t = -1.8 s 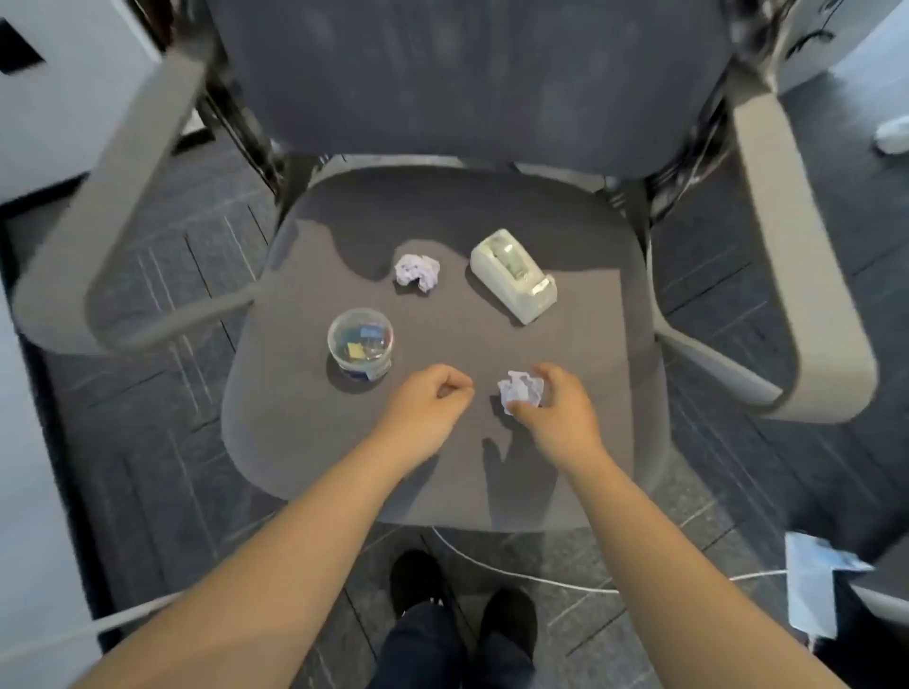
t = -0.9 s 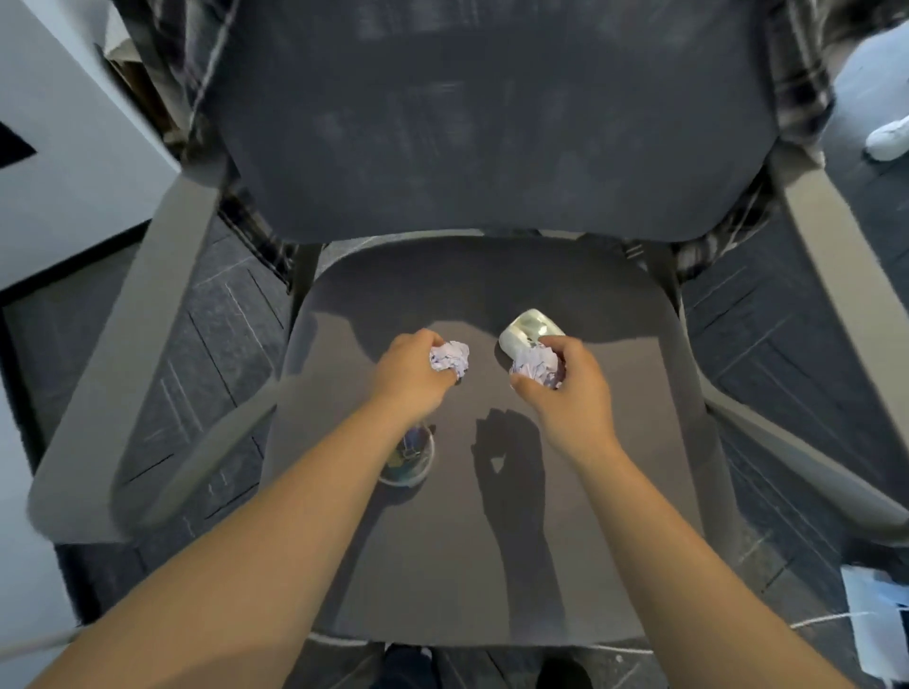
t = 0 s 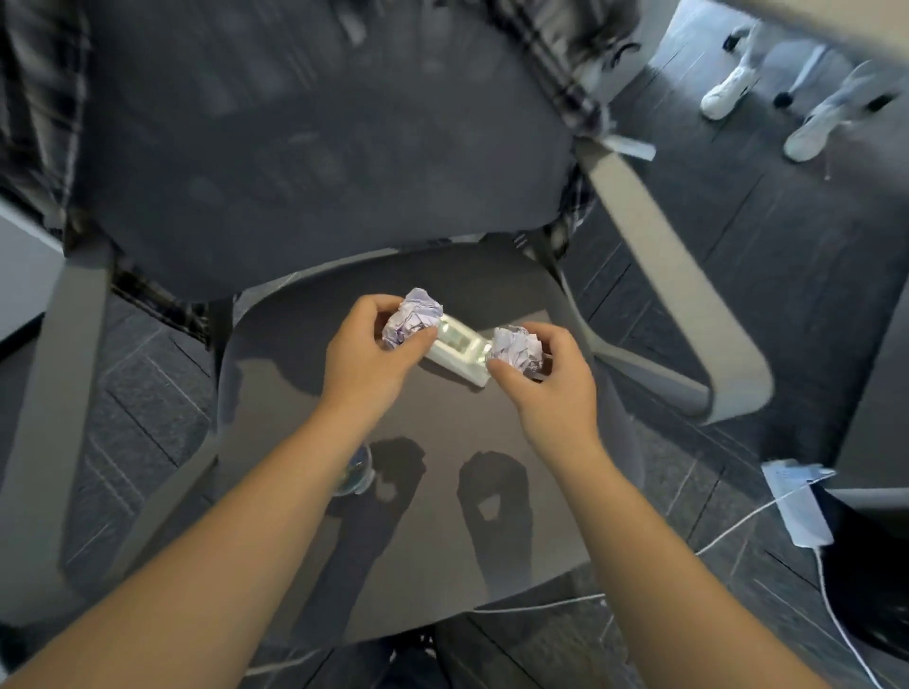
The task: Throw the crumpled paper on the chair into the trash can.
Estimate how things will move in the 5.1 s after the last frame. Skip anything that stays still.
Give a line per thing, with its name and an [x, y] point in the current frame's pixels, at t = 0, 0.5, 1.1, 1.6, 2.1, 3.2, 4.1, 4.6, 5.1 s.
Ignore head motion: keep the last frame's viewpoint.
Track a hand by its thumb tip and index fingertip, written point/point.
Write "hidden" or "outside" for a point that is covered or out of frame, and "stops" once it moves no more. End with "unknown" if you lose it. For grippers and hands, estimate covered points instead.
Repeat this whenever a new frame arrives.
crumpled paper ball: [516, 349] outside outside outside outside hidden hidden hidden hidden
crumpled paper ball: [412, 317] outside outside outside outside hidden hidden hidden hidden
left hand: [434, 325]/[414, 301] outside outside outside outside outside outside outside outside
right hand: [491, 359]/[512, 322] outside outside outside outside outside unknown

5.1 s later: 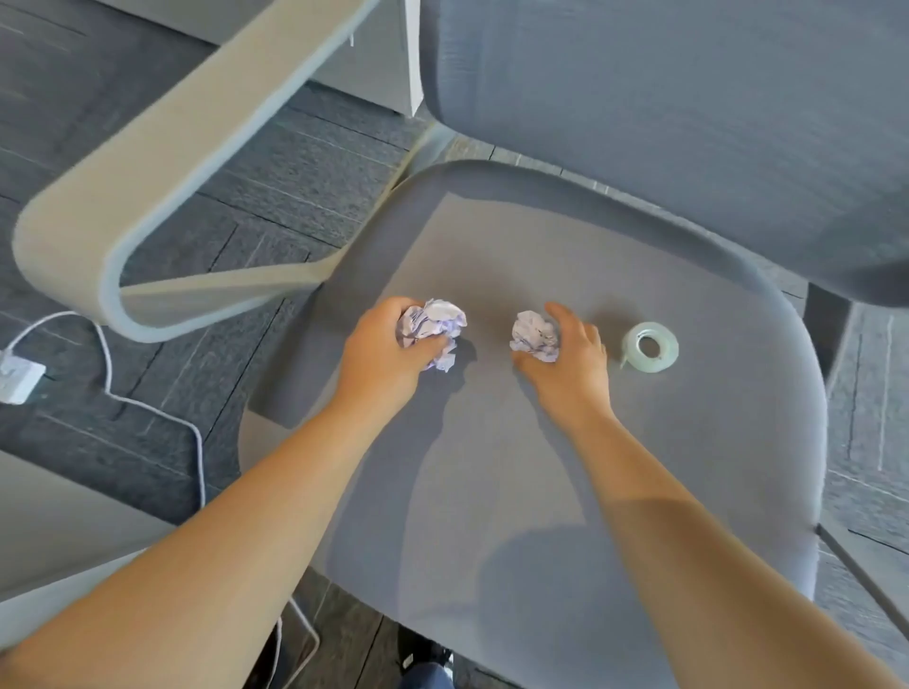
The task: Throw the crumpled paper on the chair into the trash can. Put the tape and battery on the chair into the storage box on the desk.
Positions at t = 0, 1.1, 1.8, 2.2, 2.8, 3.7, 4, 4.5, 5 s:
crumpled paper ball: [432, 328] hidden outside outside hidden hidden hidden hidden hidden
crumpled paper ball: [535, 335] outside outside outside outside hidden hidden hidden hidden
small clear tape roll: [649, 347] [649, 347] [649, 347] [649, 347] [649, 347] [649, 347] [649, 347] [649, 347] [632, 312]
black and gold battery: [594, 442] [594, 442] [594, 442] [594, 442] [594, 442] [594, 442] [586, 435] [732, 387] [737, 352]

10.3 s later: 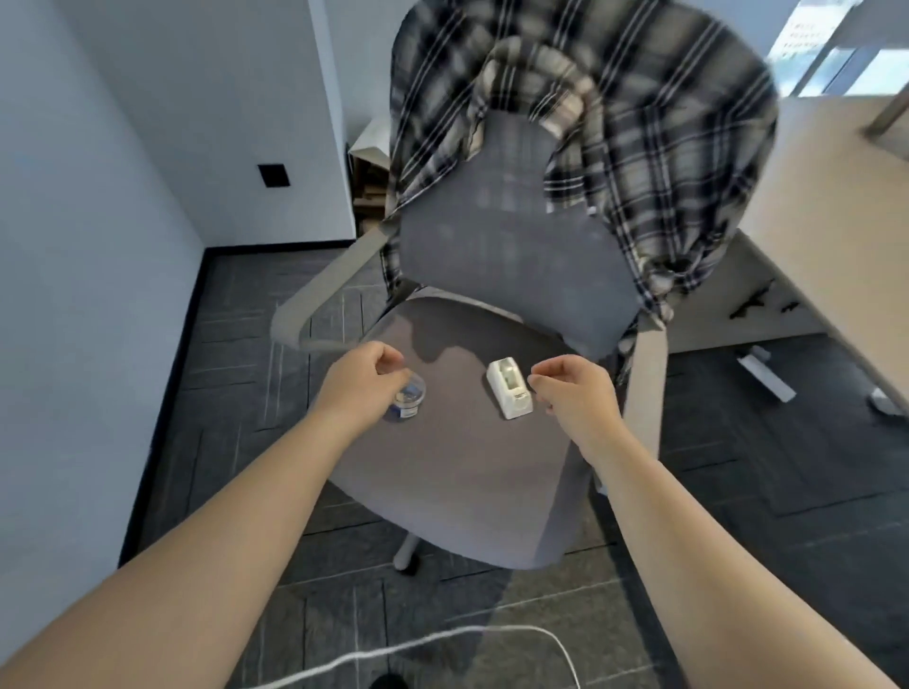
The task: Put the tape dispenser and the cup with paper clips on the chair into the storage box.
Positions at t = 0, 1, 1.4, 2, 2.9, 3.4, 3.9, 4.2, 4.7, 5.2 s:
white tape dispenser: [508, 386] [501, 373] [506, 380] [552, 359] outside hidden outside outside outside outside
clear cup of paper clips: [408, 393] [437, 370] [449, 374] [476, 339] outside outside outside outside outside outside
left hand: [406, 363]/[403, 355] [447, 387]/[429, 350] [462, 389]/[443, 353] [490, 363]/[471, 305] outside outside outside outside outside outside
right hand: [528, 373]/[530, 377] [494, 378]/[509, 363] [500, 395]/[522, 386] [536, 367]/[562, 368] outside unknown

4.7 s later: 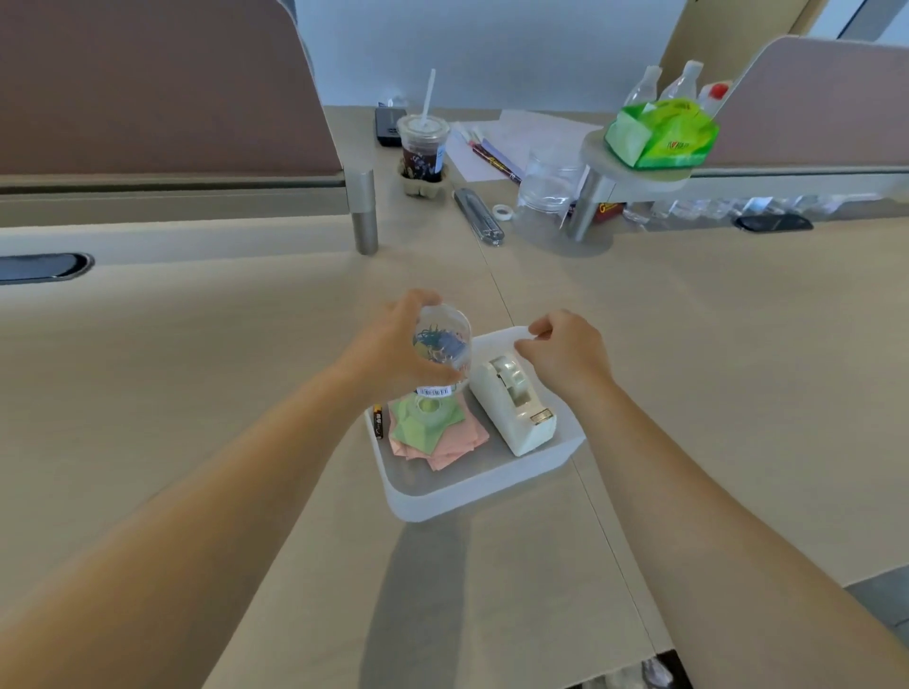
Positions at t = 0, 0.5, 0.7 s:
clear cup of paper clips: [440, 345] [435, 455] [432, 454]
left hand: [459, 372]/[440, 295] [463, 421]/[447, 378] [438, 334]/[432, 323]
right hand: [522, 337]/[529, 324] [523, 350]/[528, 336] [503, 341]/[502, 335]

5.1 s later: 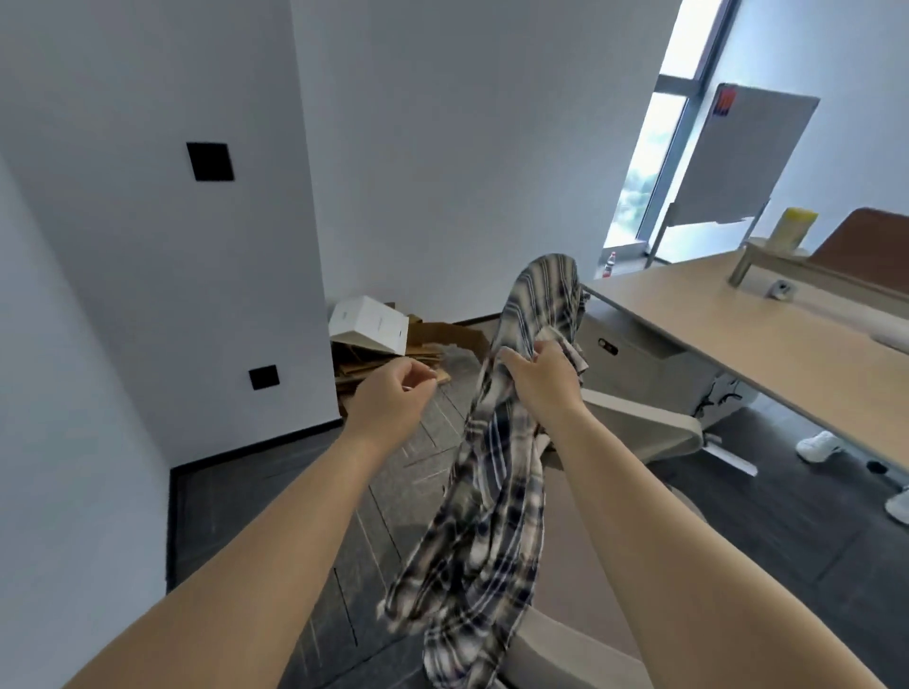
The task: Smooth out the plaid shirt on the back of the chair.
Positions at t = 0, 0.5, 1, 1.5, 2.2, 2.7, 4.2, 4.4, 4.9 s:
gray office chair draped with a plaid shirt: [533, 476] [529, 490] [552, 509] [627, 554] [703, 525] [783, 522] outside outside outside
left hand: [433, 372]/[440, 374] [456, 341]/[466, 347] [519, 344]/[506, 315] [625, 434]/[602, 373] [708, 432]/[685, 370] [812, 425]/[784, 370] outside outside outside
right hand: [501, 344]/[523, 345] [524, 406]/[536, 378] [550, 390]/[584, 394] [649, 447]/[734, 468] [747, 434]/[853, 467] [871, 444]/outside outside outside outside

